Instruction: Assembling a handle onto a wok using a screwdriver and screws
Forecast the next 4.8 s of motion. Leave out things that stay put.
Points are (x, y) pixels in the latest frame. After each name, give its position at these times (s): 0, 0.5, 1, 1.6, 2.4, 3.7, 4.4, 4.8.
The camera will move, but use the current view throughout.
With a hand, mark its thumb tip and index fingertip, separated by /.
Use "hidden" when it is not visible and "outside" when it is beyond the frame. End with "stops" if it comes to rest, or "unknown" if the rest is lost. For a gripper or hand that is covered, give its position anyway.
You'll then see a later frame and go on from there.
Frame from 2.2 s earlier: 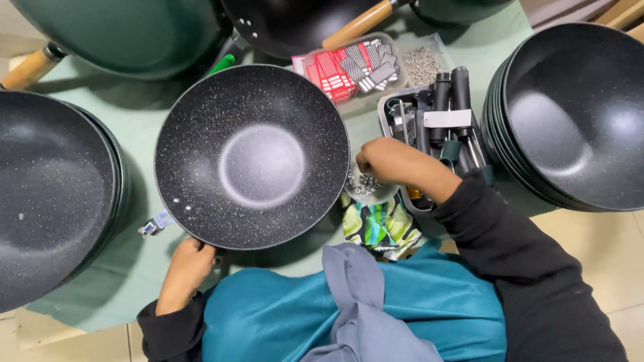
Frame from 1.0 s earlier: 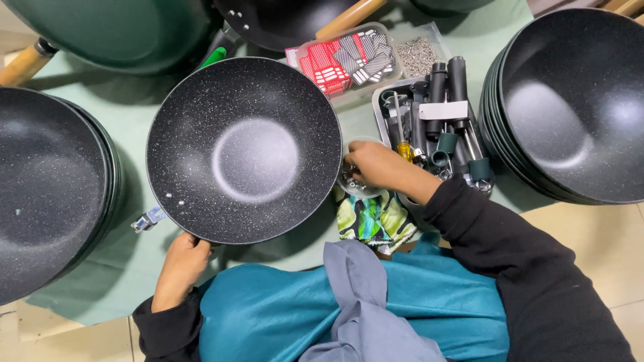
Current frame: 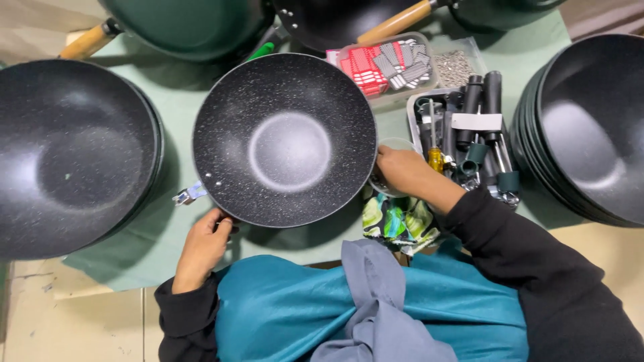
small silver screw: hidden (365, 147) (288, 165) (214, 183) (213, 191) stops
left hand: (229, 220)/(237, 217) (207, 212)/(216, 209) (206, 191)/(206, 185) (222, 220)/(226, 219) (216, 200)/(214, 200) (219, 199)/(215, 196) stops
right hand: (378, 172)/(382, 165) (371, 146)/(374, 148) (213, 191)/(210, 187) (219, 185)/(221, 183) (222, 193)/(218, 190) (224, 193)/(221, 192) (222, 190)/(224, 190) (228, 196)/(220, 192)

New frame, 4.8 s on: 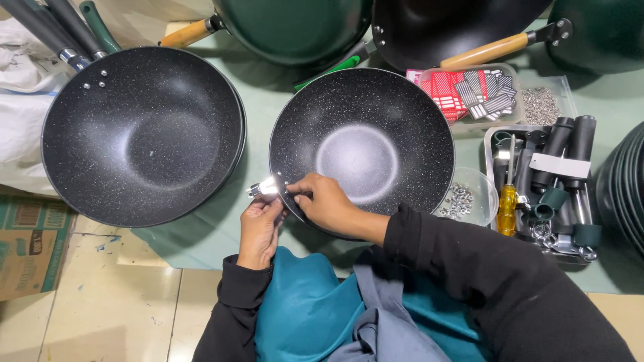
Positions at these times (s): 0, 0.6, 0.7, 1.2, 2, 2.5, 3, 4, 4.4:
right hand: (297, 196)/(289, 190) (291, 189)/(286, 185) (290, 188)/(286, 184) (288, 191)/(285, 189) (288, 192)/(288, 188) (288, 188)/(288, 188) (289, 189)/(285, 186) (287, 189)/(287, 188) (289, 220)/(287, 187)

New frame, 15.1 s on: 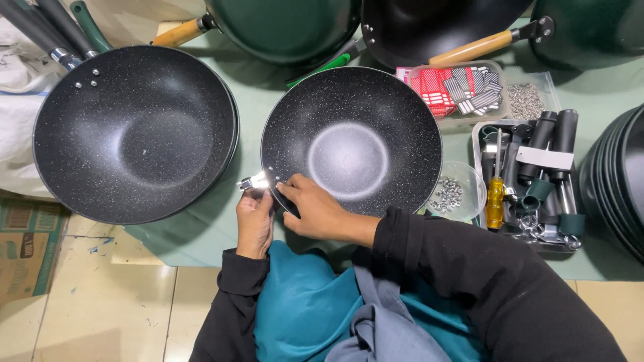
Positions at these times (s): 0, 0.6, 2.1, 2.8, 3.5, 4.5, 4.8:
black speckled wok with metal handle bracket: (351, 151) (352, 153) (353, 155) (353, 130) (355, 131) (367, 137) (351, 141)
yellow-handled screwdriver: (497, 178) (497, 178) (497, 178) (497, 178) (516, 182) (478, 112) (418, 124)
left hand: (272, 190)/(265, 181) (272, 188)/(264, 182) (275, 176)/(281, 175) (335, 207)/(346, 226) (386, 211)/(382, 202) (431, 145)/(430, 133) (397, 137)/(384, 141)
right hand: (286, 214)/(280, 188) (286, 215)/(280, 186) (425, 190)/(415, 196) (449, 105)/(442, 99) (499, 155)/(508, 132) (469, 93)/(464, 98) (440, 127)/(441, 119)

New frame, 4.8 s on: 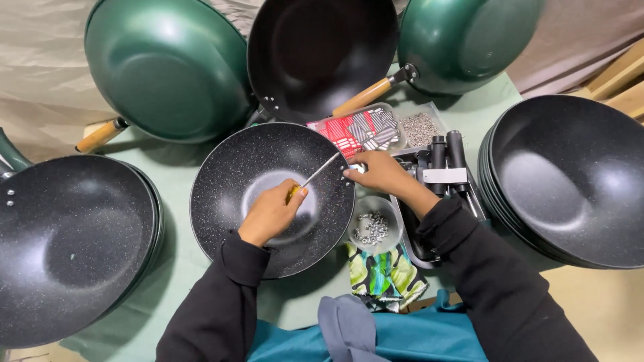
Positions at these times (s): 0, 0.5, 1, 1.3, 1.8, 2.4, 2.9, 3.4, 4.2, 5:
left hand: (305, 191)/(299, 195) (301, 200)/(297, 195) (305, 198)/(299, 192) (302, 196)/(294, 190) (304, 197)/(299, 188) (303, 198)/(298, 190) (303, 198)/(299, 190) (302, 197)/(297, 188) (295, 191)/(288, 184) (291, 195)/(287, 185)
right hand: (347, 171)/(349, 163) (355, 163)/(351, 166) (355, 160)/(347, 163) (353, 160)/(347, 163) (354, 161)/(349, 164) (352, 161)/(346, 164) (354, 163)/(348, 165) (352, 162)/(347, 165) (351, 167)/(349, 169) (349, 166)/(347, 168)

